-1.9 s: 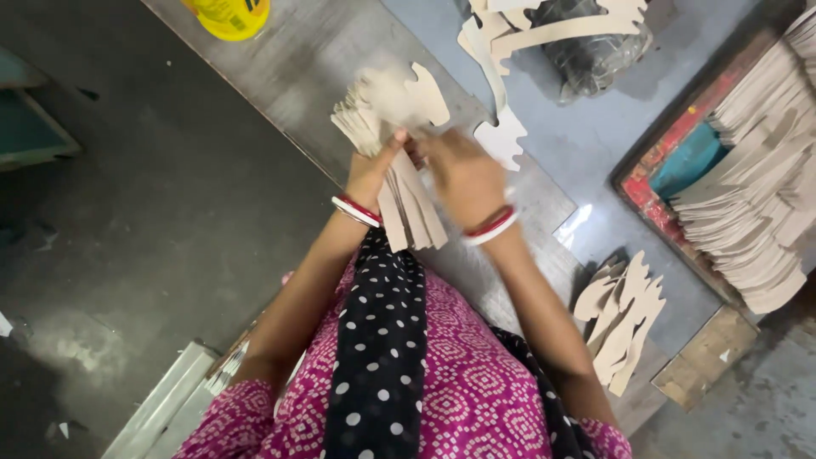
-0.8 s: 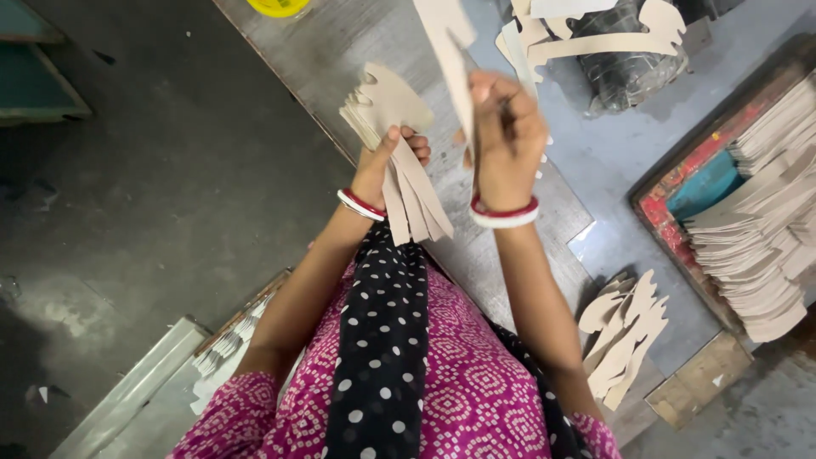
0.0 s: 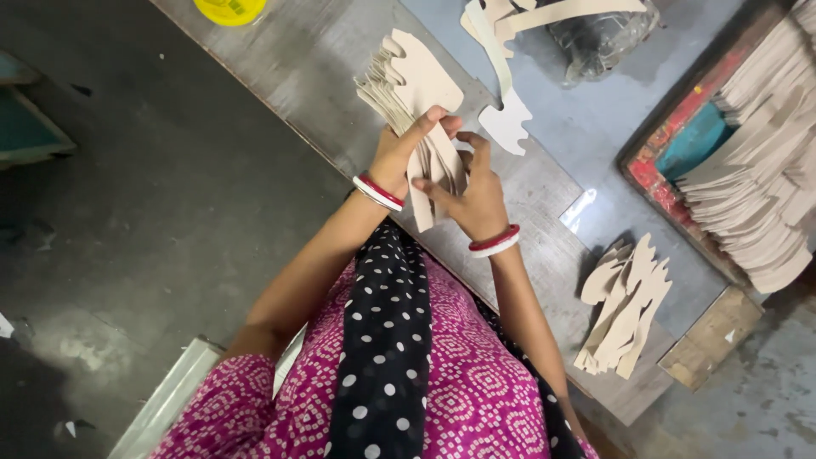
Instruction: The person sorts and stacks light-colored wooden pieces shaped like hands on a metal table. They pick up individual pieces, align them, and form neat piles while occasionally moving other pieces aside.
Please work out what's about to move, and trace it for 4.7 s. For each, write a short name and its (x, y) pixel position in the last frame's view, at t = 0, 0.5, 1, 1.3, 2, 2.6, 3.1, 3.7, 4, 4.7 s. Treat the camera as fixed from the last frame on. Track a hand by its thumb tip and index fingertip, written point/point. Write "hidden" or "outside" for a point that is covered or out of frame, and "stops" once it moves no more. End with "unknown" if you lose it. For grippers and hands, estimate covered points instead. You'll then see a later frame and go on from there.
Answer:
stack of beige hand-shaped cutouts: (416, 117) (417, 111) (414, 110) (413, 107) (433, 89) (432, 94) (433, 99) (440, 96) (463, 96) (402, 120)
left hand: (434, 114)/(440, 110) (439, 108)/(443, 94) (437, 101)/(442, 91) (446, 108)/(444, 94) (462, 105)/(462, 88) (466, 109)/(464, 100) (466, 105)/(469, 98) (484, 147)/(485, 118) (503, 169)/(509, 125) (418, 133)/(435, 134)
right hand: (421, 180)/(464, 136) (445, 172)/(472, 128) (445, 174)/(461, 140) (455, 172)/(471, 137) (427, 192)/(468, 145) (455, 178)/(474, 149) (473, 177)/(486, 136) (447, 183)/(462, 148) (445, 187)/(452, 134) (409, 206)/(408, 183)

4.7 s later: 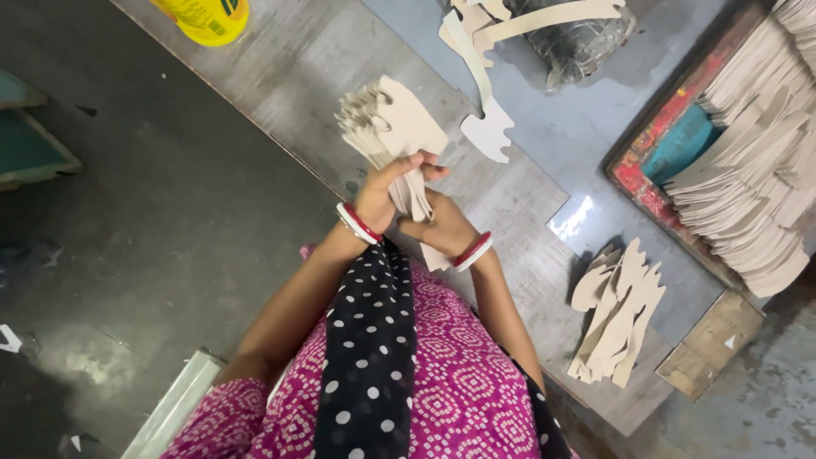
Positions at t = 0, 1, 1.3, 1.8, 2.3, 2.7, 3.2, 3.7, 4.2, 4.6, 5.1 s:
stack of beige hand-shaped cutouts: (395, 147) (390, 164) (469, 185) (489, 196) (424, 177) (381, 113) (356, 66) (360, 74) (355, 77) (348, 82) (342, 84)
beige hand-shaped cutout: (431, 249) (553, 237) (578, 242) (655, 324) hidden hidden hidden hidden hidden hidden hidden
bunch of loose beige cutouts: hidden hidden hidden hidden hidden outside outside (481, 83) (469, 57) stops
left hand: (411, 159)/(427, 159) (410, 156)/(415, 166) (486, 185)/(485, 185) (511, 199)/(509, 199) (447, 177)/(447, 175) (406, 107)/(408, 109) (378, 64)/(381, 70) (385, 67)/(387, 74) (383, 75)/(384, 81) (377, 80)/(379, 87) (369, 79)/(371, 88)
right hand: (404, 228)/(403, 206) (552, 248)/(551, 235) (569, 253)/(575, 256) (670, 334)/(674, 327) (632, 303)/(651, 299) (488, 44)/outside outside (488, 131)/(477, 95) outside outside outside

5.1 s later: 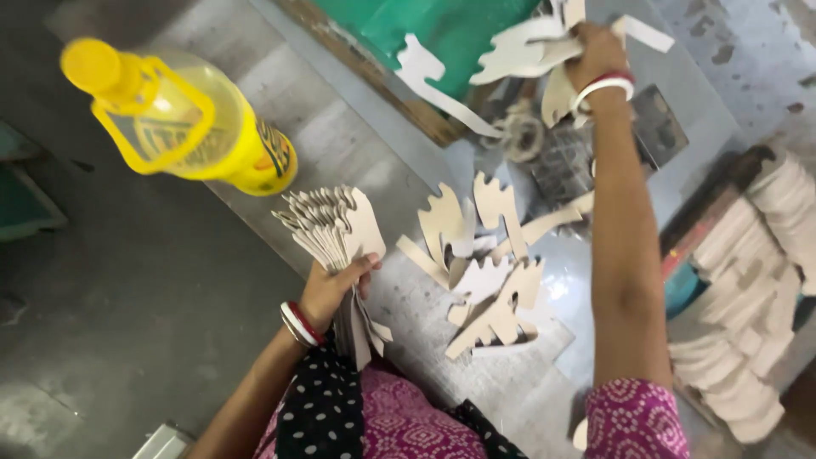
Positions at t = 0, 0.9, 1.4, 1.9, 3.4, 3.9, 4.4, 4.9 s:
stack of beige hand-shaped cutouts: (342, 258) (340, 250) (353, 240) (347, 254) (398, 301) (463, 363) (465, 362) (464, 353)
handful of beige and white cutouts: (546, 57) (479, 273) (479, 273) (479, 273) hidden hidden hidden hidden
small bunch of beige cutouts: (604, 18) (604, 18) outside outside hidden hidden hidden hidden
beige hand-shaped cutout: hidden hidden hidden hidden (536, 308) (538, 310) (537, 305) outside
left hand: (371, 258)/(371, 261) (370, 253)/(369, 254) (368, 249)/(379, 259) (373, 260)/(379, 267) (415, 293)/(421, 293) (480, 364)/(481, 363) (484, 363)/(484, 366) (485, 357)/(484, 355)
right hand: (569, 60)/(574, 32) (547, 148)/(549, 125) (533, 2)/outside (501, 37)/(522, 1) (556, 346)/(555, 332) (539, 293)/(572, 291) (531, 303)/(563, 301) outside

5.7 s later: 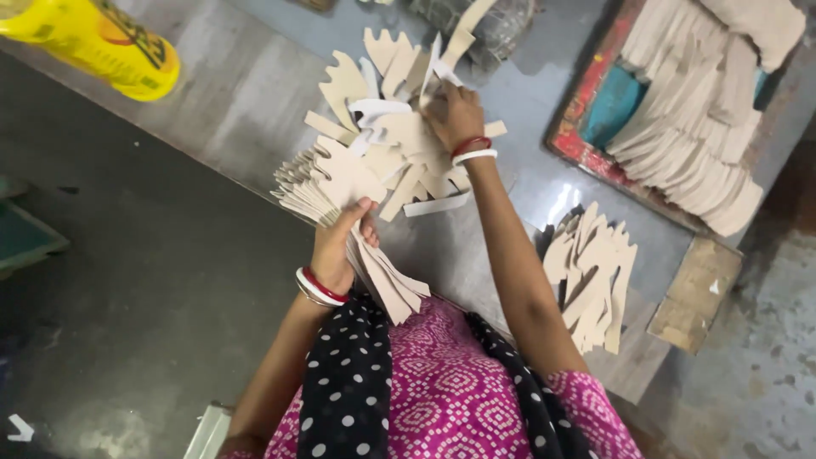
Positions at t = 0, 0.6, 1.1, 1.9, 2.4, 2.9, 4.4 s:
stack of beige hand-shaped cutouts: (344, 214) (329, 178) (324, 184) (286, 178) (312, 184) (251, 211) (293, 184)
beige and white cutout: (436, 70) (523, 97) (332, 167) hidden hidden hidden hidden
white hand-shaped cutout: hidden hidden hidden (404, 116) (394, 132) (395, 109) hidden
left hand: (364, 205)/(370, 208) (350, 169)/(366, 161) (337, 167)/(356, 158) (308, 164)/(308, 158) (319, 170)/(339, 166) (262, 191)/(265, 191) (312, 174)/(318, 170)
right hand: (436, 114)/(445, 91) (527, 94)/(534, 81) (352, 194)/(335, 151) (445, 148)/(446, 142) (352, 214)/(334, 186) (421, 131)/(416, 118) (488, 57)/(503, 41)

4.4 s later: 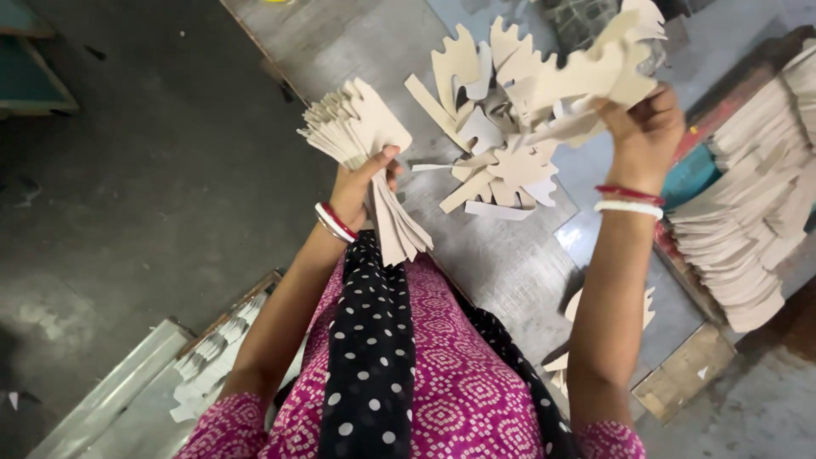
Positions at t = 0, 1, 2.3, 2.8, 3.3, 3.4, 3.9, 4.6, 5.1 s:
stack of beige hand-shaped cutouts: (367, 156) (444, 162) (432, 156) (409, 136) (426, 134) (427, 130) (435, 138) (434, 135) (453, 136)
few beige hand-shaped cutouts: (587, 83) (514, 130) hidden hidden hidden hidden hidden hidden hidden
left hand: (391, 153)/(394, 150) (447, 173)/(474, 174) (441, 160)/(447, 156) (436, 159)/(435, 142) (467, 186)/(468, 159) (469, 183)/(470, 157) (473, 183)/(474, 159) (473, 168)/(472, 144) (494, 199)/(499, 169)
right hand: (602, 102)/(625, 93) (505, 150)/(529, 140) (471, 240)/(502, 204) (433, 232)/(464, 190) (432, 215)/(450, 182) (432, 211)/(454, 177) (473, 208)/(484, 187) (455, 205)/(478, 183) (438, 212)/(447, 172)

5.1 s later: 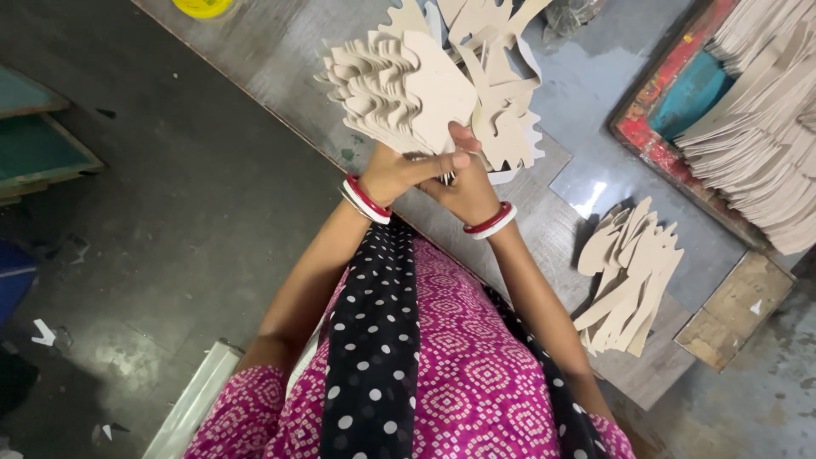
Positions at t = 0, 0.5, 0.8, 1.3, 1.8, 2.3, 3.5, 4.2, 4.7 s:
stack of beige hand-shaped cutouts: (408, 105) (399, 105) (374, 118) (364, 127) (388, 137) (411, 139) (423, 141) (403, 120) (380, 126)
beige cutout with white back: hidden hidden hidden (515, 118) (569, 154) (537, 165) (563, 180) (615, 203) (648, 244)
left hand: (457, 160)/(457, 127) (449, 145)/(453, 120) (412, 130)/(422, 123) (396, 139)/(402, 124) (420, 146)/(424, 136) (445, 157)/(450, 149) (433, 162)/(447, 153) (408, 132)/(418, 132) (399, 133)/(406, 134)
right hand: (416, 186)/(416, 145) (412, 208)/(408, 180) (407, 228)/(409, 186) (506, 155)/(510, 146) (572, 163)/(592, 148) (537, 183)/(541, 183) (444, 175)/(464, 178) (621, 240)/(623, 229) (635, 244)/(652, 249)

